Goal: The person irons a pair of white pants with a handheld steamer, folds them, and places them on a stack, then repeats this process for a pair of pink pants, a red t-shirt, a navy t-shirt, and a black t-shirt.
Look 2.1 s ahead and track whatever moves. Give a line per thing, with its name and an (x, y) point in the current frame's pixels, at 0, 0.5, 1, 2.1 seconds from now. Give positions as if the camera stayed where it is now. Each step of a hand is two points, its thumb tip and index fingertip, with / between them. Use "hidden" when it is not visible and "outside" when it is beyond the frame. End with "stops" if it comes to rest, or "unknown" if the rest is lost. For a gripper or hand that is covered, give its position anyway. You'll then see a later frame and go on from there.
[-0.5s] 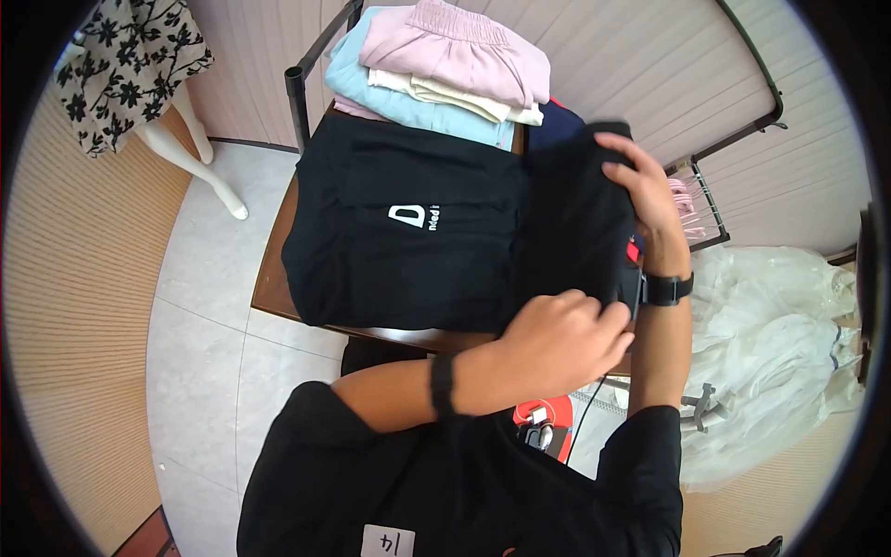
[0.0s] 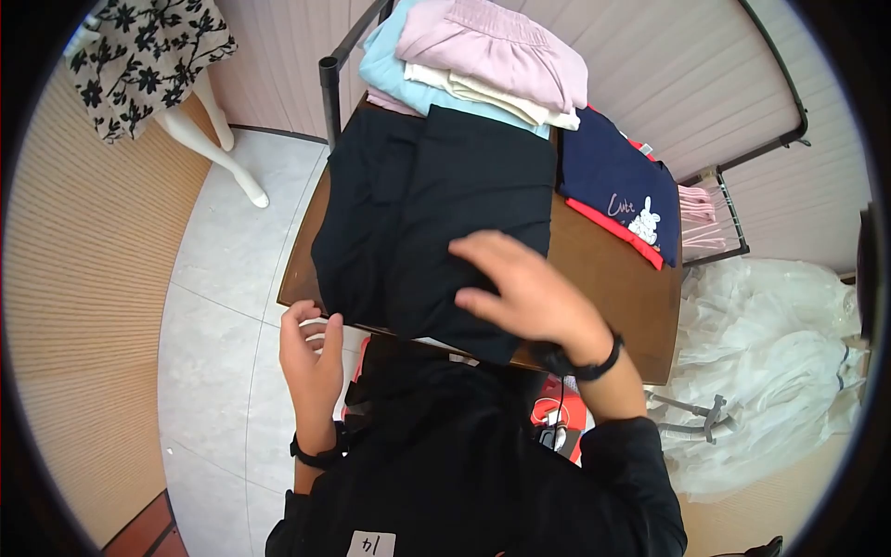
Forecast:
black t-shirt: (434, 226) (459, 221) (519, 302) (637, 193)
left hand: (333, 317)/(313, 304) (437, 328)/(443, 290) (432, 276)/(357, 218) (606, 174)/(585, 137)
right hand: (467, 301)/(459, 247) (440, 322)/(459, 275) (593, 376)/(586, 346) (671, 236)/(677, 222)

